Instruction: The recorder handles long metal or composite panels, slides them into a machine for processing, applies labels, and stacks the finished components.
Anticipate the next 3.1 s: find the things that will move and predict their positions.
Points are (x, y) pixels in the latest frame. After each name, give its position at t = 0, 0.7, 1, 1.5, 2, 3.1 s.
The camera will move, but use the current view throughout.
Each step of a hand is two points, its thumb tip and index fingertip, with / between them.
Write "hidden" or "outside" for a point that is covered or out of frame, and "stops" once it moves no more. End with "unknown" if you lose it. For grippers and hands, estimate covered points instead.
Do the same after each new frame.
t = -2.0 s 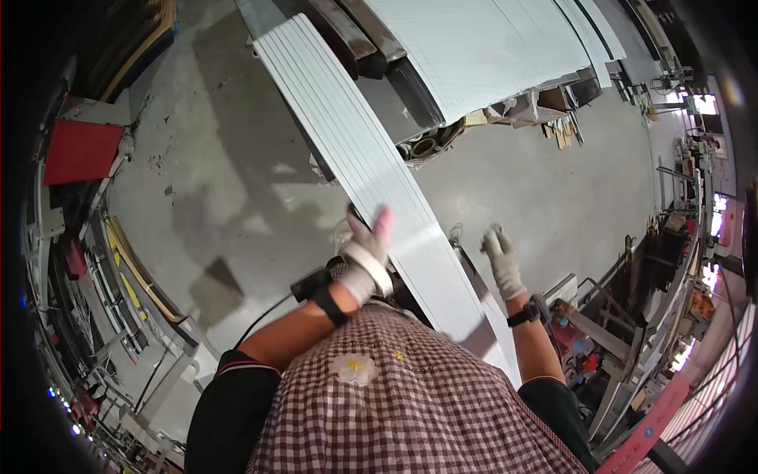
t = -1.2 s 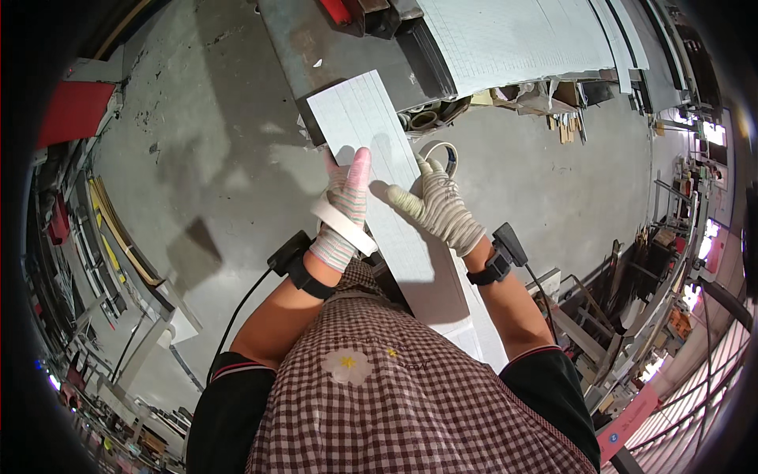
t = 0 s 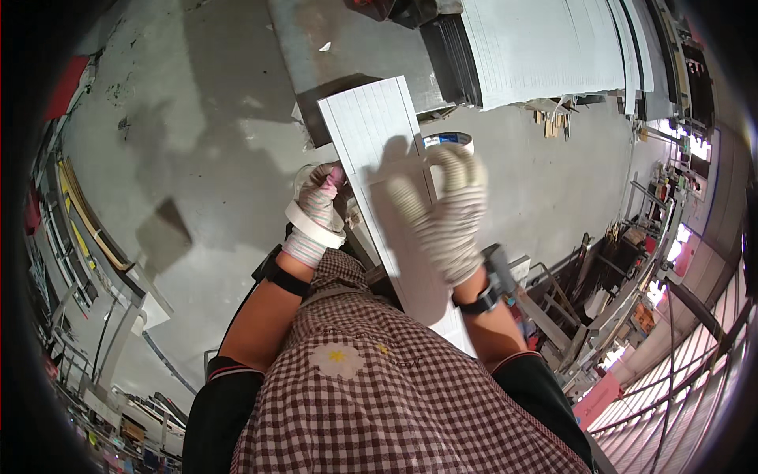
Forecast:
taped bundle of long white strips: (397, 213) (395, 173) (405, 250) (408, 233) (399, 223) (435, 339)
tape roll with blue core: (449, 147) (324, 171) (382, 174) hidden hidden (410, 361)
left hand: (331, 174)/(343, 173) (329, 170)/(331, 157) (363, 180)/(373, 152) (386, 185)/(417, 161) (367, 183)/(393, 160) (416, 316)/(443, 287)
right hand: (394, 190)/(430, 150) (368, 191)/(412, 145) (369, 180)/(411, 134) (427, 153)/(422, 150) (396, 133)/(376, 144) (438, 373)/(432, 353)

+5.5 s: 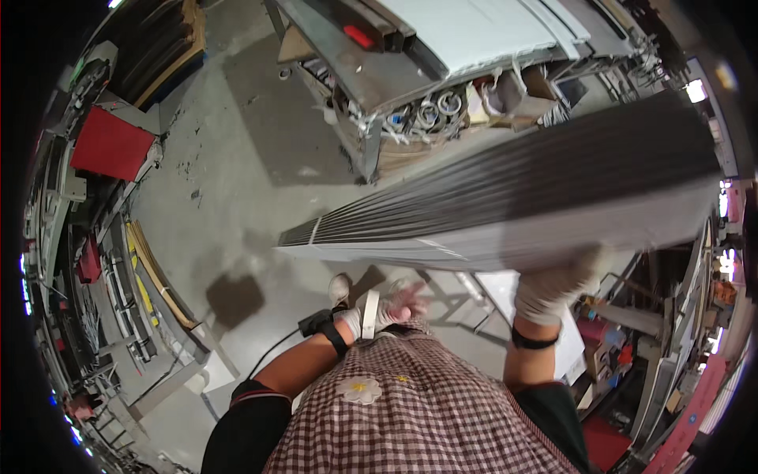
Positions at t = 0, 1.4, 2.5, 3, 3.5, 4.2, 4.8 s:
taped bundle of long white strips: (497, 207) (346, 27) stops
metal stand with white top: (551, 332) (514, 249) (569, 302) (561, 288) (574, 206) (556, 194) (517, 195)
white paper label with red print: hidden hidden (454, 110) (443, 99) (469, 113) (401, 113) (394, 125)
left hand: (404, 305)/(424, 289) (453, 81)/(452, 66) (455, 113)/(448, 107) (440, 102)/(439, 103) (470, 120)/(472, 126) (403, 133)/(399, 131) (391, 132)/(369, 139)
right hand: (584, 251)/(567, 216) (540, 219)/(536, 238) (595, 247)/(598, 271) (609, 245)/(599, 256) (595, 211)/(590, 220) (545, 166)/(540, 180) (516, 182)/(517, 186)

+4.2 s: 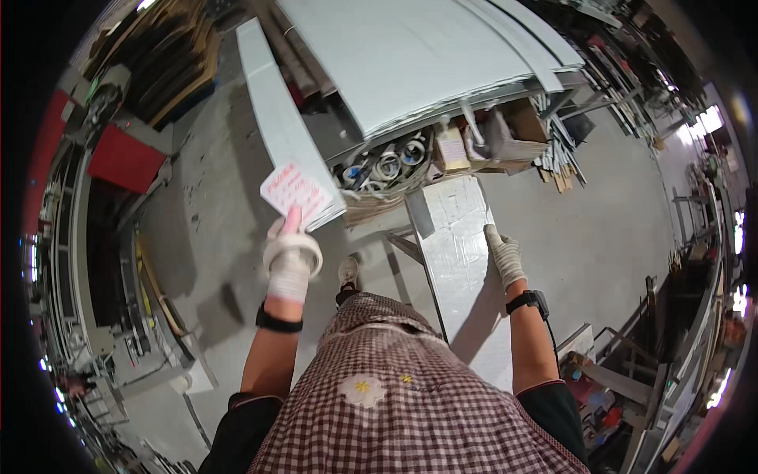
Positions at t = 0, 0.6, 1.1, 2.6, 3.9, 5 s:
taped bundle of long white strips: (278, 118) (278, 118) (309, 151) (327, 181) (300, 157) (283, 127)
tape roll with blue core: hidden hidden hidden (418, 207) (393, 229) hidden
metal stand with white top: (468, 273) (394, 276) (392, 268) stops
white paper label with red print: (295, 193) (323, 191) (350, 208) (357, 216) (346, 193) (343, 192)
left hand: (295, 214)/(298, 208) (315, 200)/(304, 203) (335, 206)/(343, 206) (350, 253)/(351, 251) (376, 232)/(373, 207) (349, 219)/(333, 198)
right hand: (488, 228)/(490, 242) (446, 250)/(452, 253) (376, 203)/(377, 201) (387, 205)/(394, 190) (371, 243)/(365, 228) (372, 216)/(373, 203)

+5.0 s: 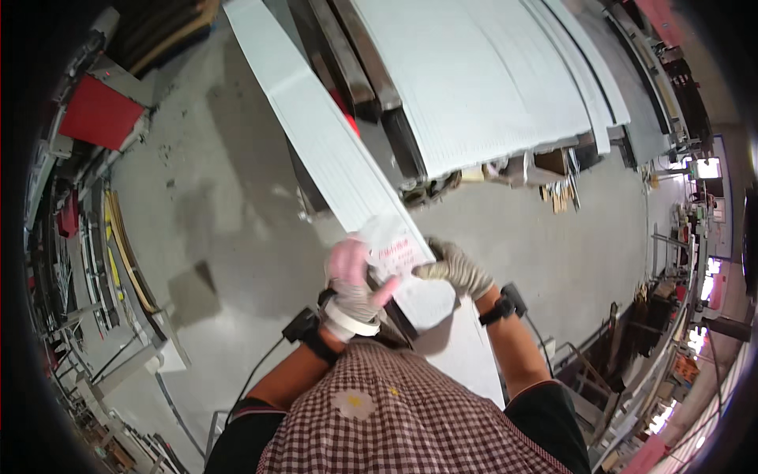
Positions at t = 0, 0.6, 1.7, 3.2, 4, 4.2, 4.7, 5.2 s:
taped bundle of long white strips: (326, 154) (294, 89) (310, 4) stops
white paper label with red print: (394, 251) (332, 213) (310, 121) (310, 121) hidden hidden hidden hidden
long brown metal bar: (367, 53) (367, 53) (324, 29) (359, 38) (614, 80) (601, 84) (558, 59) (593, 87)
loose stack of long white strips: (578, 71) (578, 71) (578, 71) (578, 71) (578, 71) (578, 71) (578, 71) (532, 74)
left hand: (390, 274)/(372, 244) (306, 124)/(307, 126) (341, 123)/(310, 87) (421, 304)/(409, 282) (551, 154)/(528, 128) (563, 156)/(537, 134) (562, 168)/(531, 173) (563, 146)/(545, 141)
right hand: (416, 273)/(408, 242) (371, 228)/(372, 217) (495, 255)/(500, 261) outside/(347, 21) (622, 73)/(617, 67) (611, 80)/(609, 74) (569, 41)/(563, 39) (614, 120)/(603, 113)

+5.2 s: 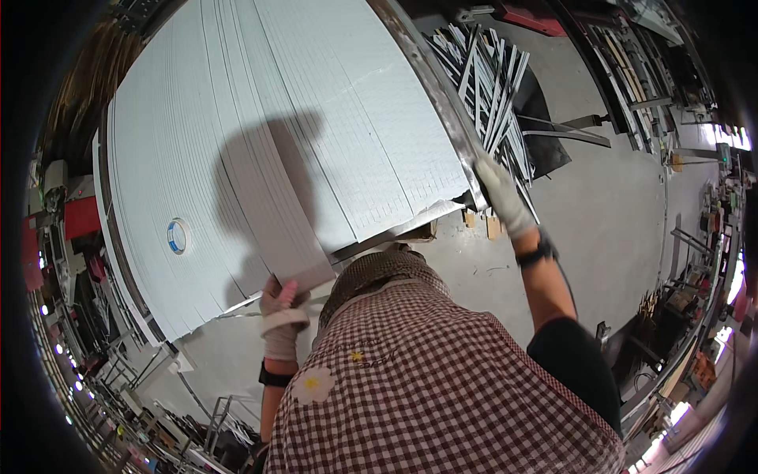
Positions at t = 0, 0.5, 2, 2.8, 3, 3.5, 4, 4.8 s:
long brown metal bar: (438, 95) (445, 87) (355, 97) stops
loose stack of long white strips: (258, 172) (259, 149) (305, 135) (318, 112) (309, 116) (308, 127) (283, 154) (316, 154)
left hand: (291, 280)/(283, 268) (287, 235)/(275, 221) (340, 261)/(326, 229) (352, 211)/(358, 171) (355, 203)/(349, 183) (345, 218)/(320, 184) (298, 236)/(321, 222) (319, 231)/(320, 191)
right hand: (479, 162)/(470, 143) (478, 135)/(471, 127) (341, 225)/(336, 182) (351, 210)/(355, 180) (363, 210)/(370, 181) (360, 254)/(356, 223) (311, 285)/(353, 225) (328, 279)/(353, 211)

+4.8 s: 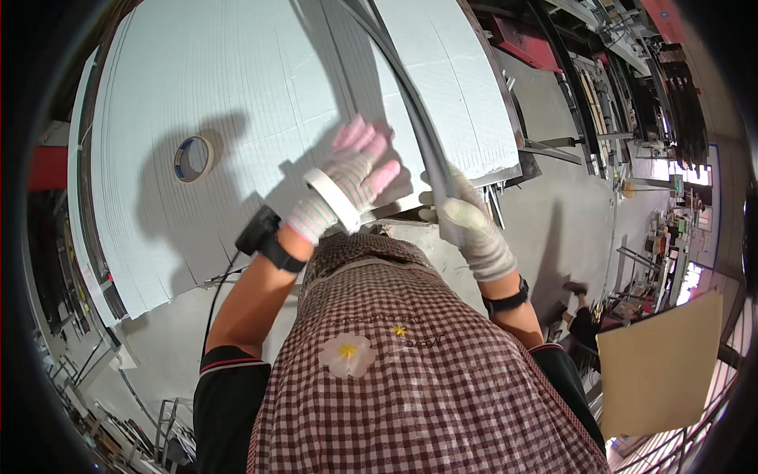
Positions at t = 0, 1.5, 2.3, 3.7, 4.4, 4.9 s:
loose stack of long white strips: (412, 101) (387, 86) (440, 88) (402, 95) (395, 87) (406, 71)
left hand: (398, 173)/(388, 140) outside (457, 167)/(432, 151) (414, 156)/(395, 136) (403, 165)/(400, 139) (387, 158)/(401, 157)
right hand: (447, 204)/(435, 160) (420, 175)/(475, 128) (443, 184)/(483, 134) (474, 160)/(501, 128) (512, 136)/(518, 96) (431, 179)/(440, 135)

